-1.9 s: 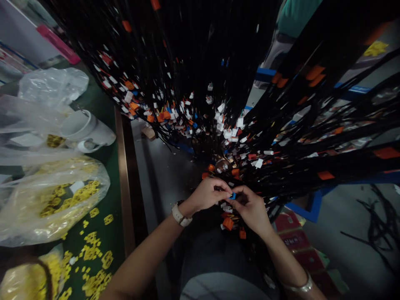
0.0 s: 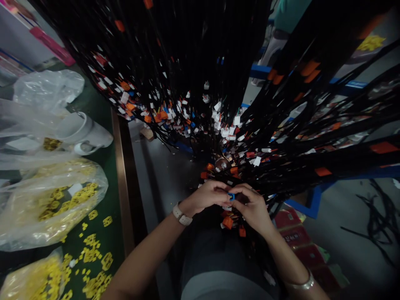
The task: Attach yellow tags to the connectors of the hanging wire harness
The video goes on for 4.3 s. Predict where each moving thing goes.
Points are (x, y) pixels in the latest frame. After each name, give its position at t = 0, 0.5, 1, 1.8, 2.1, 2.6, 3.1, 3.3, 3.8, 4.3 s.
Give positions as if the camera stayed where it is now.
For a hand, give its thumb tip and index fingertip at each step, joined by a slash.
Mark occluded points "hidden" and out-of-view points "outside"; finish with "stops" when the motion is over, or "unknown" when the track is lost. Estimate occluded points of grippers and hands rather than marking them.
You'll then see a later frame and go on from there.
blue wire connector: (232, 197) (232, 197) (233, 197) (235, 195) (235, 222) (229, 277) (226, 285) (224, 276) hidden hidden
white wire connector: hidden hidden hidden hidden hidden hidden hidden (226, 200) (218, 183) (226, 189)
small yellow tag: (231, 197) (231, 197) (231, 197) (235, 195) (235, 222) hidden hidden hidden hidden hidden
left hand: (235, 200)/(236, 194) (233, 201)/(232, 196) (235, 202)/(229, 196) (225, 183)/(226, 181) (213, 170)/(215, 171) (224, 195)/(228, 192) (235, 215)/(236, 210) (226, 205)/(230, 202) (224, 189)/(224, 183) (224, 190)/(228, 187)
right hand: (230, 198)/(229, 194) (229, 199)/(229, 194) (229, 199)/(229, 194) (232, 200)/(233, 193) (236, 222)/(232, 217) (240, 273)/(227, 281) (239, 279)/(224, 289) (233, 280)/(218, 271) (248, 204)/(245, 193) (227, 194)/(228, 179)

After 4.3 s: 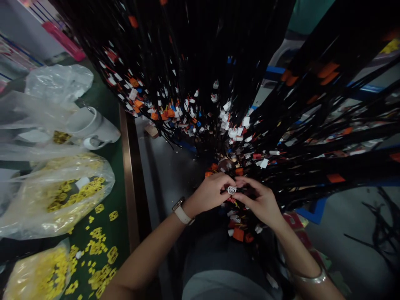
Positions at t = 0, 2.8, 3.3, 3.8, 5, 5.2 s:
right hand: (234, 195)/(235, 180) (234, 192)/(232, 186) (235, 192)/(232, 186) (235, 192)/(232, 186) (234, 194)/(231, 189) (233, 196)/(229, 191)

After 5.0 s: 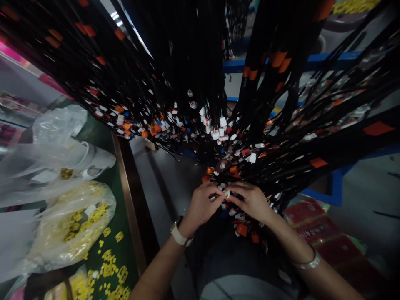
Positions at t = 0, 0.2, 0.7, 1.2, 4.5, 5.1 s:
bunch of black cables with orange, white and blue connectors: hidden hidden hidden hidden (213, 214) (212, 229)
left hand: (223, 195)/(225, 197) (223, 197)/(224, 197) (229, 201)/(229, 189) (233, 202)/(230, 194) (214, 197)/(217, 197) (229, 221)/(225, 219)
right hand: (228, 195)/(224, 190) (227, 197)/(223, 192) (229, 199)/(223, 193) (229, 201)/(222, 195) (280, 161)/(292, 164) (275, 171)/(284, 162)

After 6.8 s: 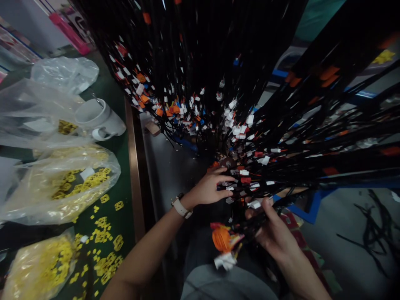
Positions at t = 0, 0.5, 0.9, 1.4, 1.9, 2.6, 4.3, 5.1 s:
bunch of black cables with orange, white and blue connectors: (224, 244) (220, 223) (224, 212) (231, 218) (229, 213) (235, 228) (244, 225) (239, 218)
left hand: (234, 192)/(235, 181) (239, 211)/(236, 210) (237, 199)/(237, 199) (240, 197)/(236, 199) (236, 192)/(242, 174) (220, 169)/(221, 166) unknown
right hand: (262, 197)/(252, 202) (255, 197)/(250, 197) (243, 203)/(245, 202) (244, 202)/(243, 203) (243, 202)/(242, 199) (245, 193)/(242, 202) (246, 190)/(248, 200) (246, 188)/(248, 197)

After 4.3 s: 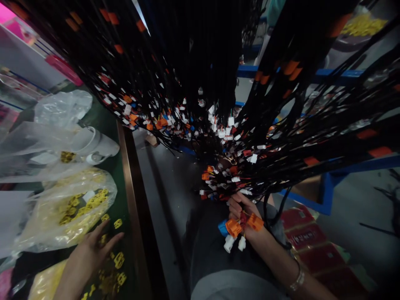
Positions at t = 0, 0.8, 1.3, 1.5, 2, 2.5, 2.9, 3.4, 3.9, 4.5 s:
bunch of black cables with orange, white and blue connectors: (238, 229) (232, 222) (232, 210) (230, 208) (230, 203) (233, 212) (234, 213) (235, 214) (236, 214) (237, 219)
yellow slotted tag: hidden (161, 210) (217, 200) (216, 201) (218, 204) (224, 211) (225, 213) (226, 213) (227, 212) hidden
right hand: (237, 193)/(240, 202) (236, 191)/(239, 199) (238, 188)/(239, 194) (235, 187)/(238, 190) (234, 188)/(240, 188) (240, 189)/(241, 191) (240, 189)/(243, 190) (241, 189)/(244, 192) (241, 189)/(243, 192) (239, 190)/(241, 192)

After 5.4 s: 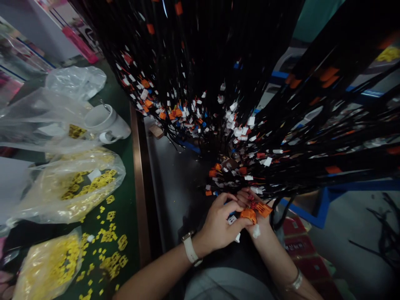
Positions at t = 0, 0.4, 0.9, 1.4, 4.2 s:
bunch of black cables with orange, white and blue connectors: (248, 217) (248, 225) (247, 225) (253, 226) (259, 227)
small yellow tag: hidden hidden hidden (140, 198) (238, 219)
left hand: (253, 223)/(247, 217) (210, 223)/(210, 196) (117, 214)/(108, 223) (140, 205)/(138, 196) (232, 219)/(241, 215)
right hand: (253, 190)/(250, 193) (247, 193)/(251, 197) (246, 194)/(251, 197) (253, 193)/(259, 198) (257, 188)/(265, 199)

